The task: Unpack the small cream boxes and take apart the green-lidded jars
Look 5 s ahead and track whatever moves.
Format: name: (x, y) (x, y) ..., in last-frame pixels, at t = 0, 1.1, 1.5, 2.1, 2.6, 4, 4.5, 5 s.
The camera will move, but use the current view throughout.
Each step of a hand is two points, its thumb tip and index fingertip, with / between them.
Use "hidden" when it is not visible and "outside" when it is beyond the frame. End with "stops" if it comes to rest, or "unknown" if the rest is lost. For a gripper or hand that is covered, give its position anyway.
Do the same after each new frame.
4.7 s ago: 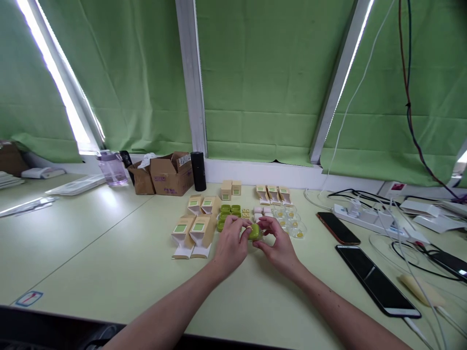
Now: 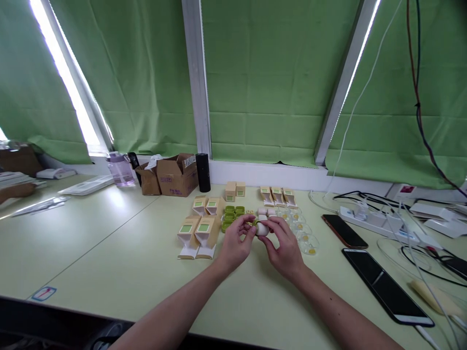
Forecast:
left hand: (260, 228)/(256, 220) (256, 231)/(261, 223) (255, 230)/(263, 224) (254, 237)/(258, 218) (257, 236)/(257, 226) (255, 232)/(260, 222) (252, 230)/(260, 222) (258, 236)/(261, 221)

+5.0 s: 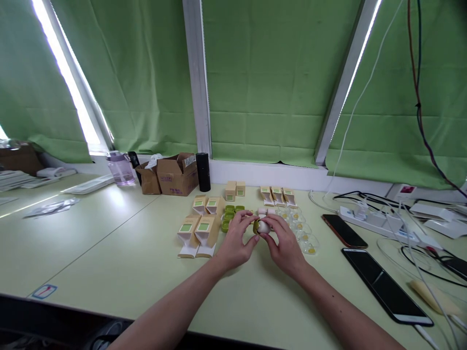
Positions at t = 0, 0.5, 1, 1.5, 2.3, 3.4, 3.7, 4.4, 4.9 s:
green square jar lid: (258, 227) (258, 226) (257, 224) (248, 216) (248, 216) (249, 217) (249, 216) (252, 218) (264, 228)
white rounded jar insert: (263, 227) (265, 225) (277, 217) (277, 216) (276, 220) (275, 232) stops
left hand: (258, 235)/(260, 220) (263, 233)/(260, 221) (260, 230)/(255, 215) (250, 220)/(245, 209) (250, 220)/(244, 209) (251, 222)/(245, 211) (251, 222)/(245, 211) (255, 226)/(247, 213) (268, 241)/(255, 228)
right hand: (265, 233)/(261, 221) (264, 229)/(263, 221) (283, 215)/(275, 215) (282, 216)/(276, 211) (271, 226)/(279, 208) (285, 238)/(275, 232) (283, 236)/(273, 232) (280, 228)/(274, 220) (264, 236)/(267, 222)

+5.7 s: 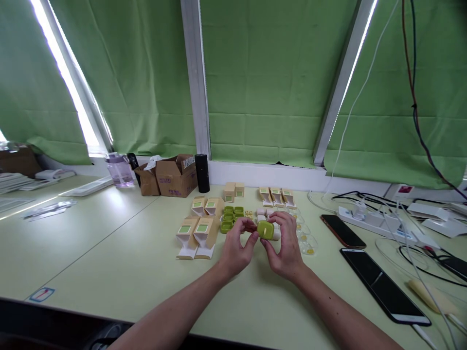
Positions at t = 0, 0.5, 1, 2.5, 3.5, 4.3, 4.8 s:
left hand: (258, 233)/(255, 227) (255, 234)/(258, 228) (257, 234)/(258, 230) (253, 236)/(255, 239) (255, 234)/(255, 223) (257, 236)/(257, 221) (257, 240)/(262, 225)
right hand: (265, 238)/(268, 223) (264, 240)/(266, 225) (264, 240)/(264, 224) (262, 244)/(260, 226) (264, 233)/(260, 219) (268, 237)/(261, 223) (268, 234)/(258, 231)

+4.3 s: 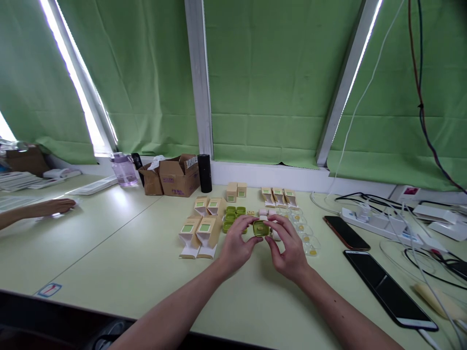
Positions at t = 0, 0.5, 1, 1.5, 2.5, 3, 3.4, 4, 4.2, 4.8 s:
green square jar lid: (260, 228) (263, 234) (263, 235) (263, 234) (262, 232) (262, 232) (262, 231) (245, 216) (239, 211) (238, 211)
left hand: (260, 236)/(260, 221) (260, 240)/(265, 225) (258, 240)/(266, 227) (259, 239)/(264, 225) (257, 237)/(262, 223) (257, 236)/(261, 223) (257, 236)/(261, 223) (244, 223)/(242, 209) (240, 219)/(234, 205) (240, 217)/(236, 208)
right hand: (271, 237)/(264, 223) (271, 234)/(261, 231) (270, 234)/(264, 236) (271, 233)/(265, 238) (269, 233)/(265, 238) (269, 233)/(265, 238) (269, 234)/(265, 238) (269, 232)/(264, 235) (263, 229)/(260, 234) (257, 227)/(256, 232)

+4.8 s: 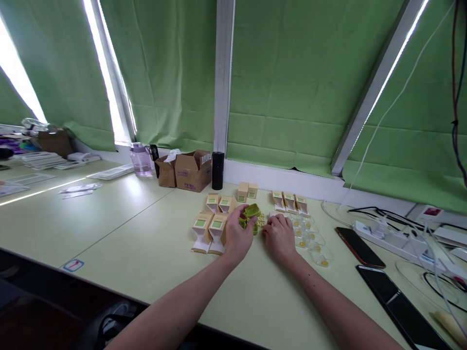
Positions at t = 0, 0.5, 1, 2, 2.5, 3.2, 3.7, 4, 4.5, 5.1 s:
green square jar lid: (252, 211) (252, 211) (254, 213) (254, 239) stops
left hand: (253, 217)/(249, 207) (249, 209)/(251, 218) (251, 211)/(254, 219) (247, 245)/(246, 254) (245, 244)/(246, 253) (245, 244)/(246, 250) (245, 220)/(248, 217) (248, 199)/(249, 189) (249, 198)/(252, 182) (253, 197)/(257, 191)
right hand: (267, 229)/(265, 234) (264, 258)/(261, 264) (261, 264)/(256, 268) (260, 266)/(257, 270) (259, 267)/(256, 269) (260, 267)/(257, 270) (261, 267)/(256, 269) (261, 267)/(256, 270) (259, 268)/(255, 267) (257, 269)/(254, 262)

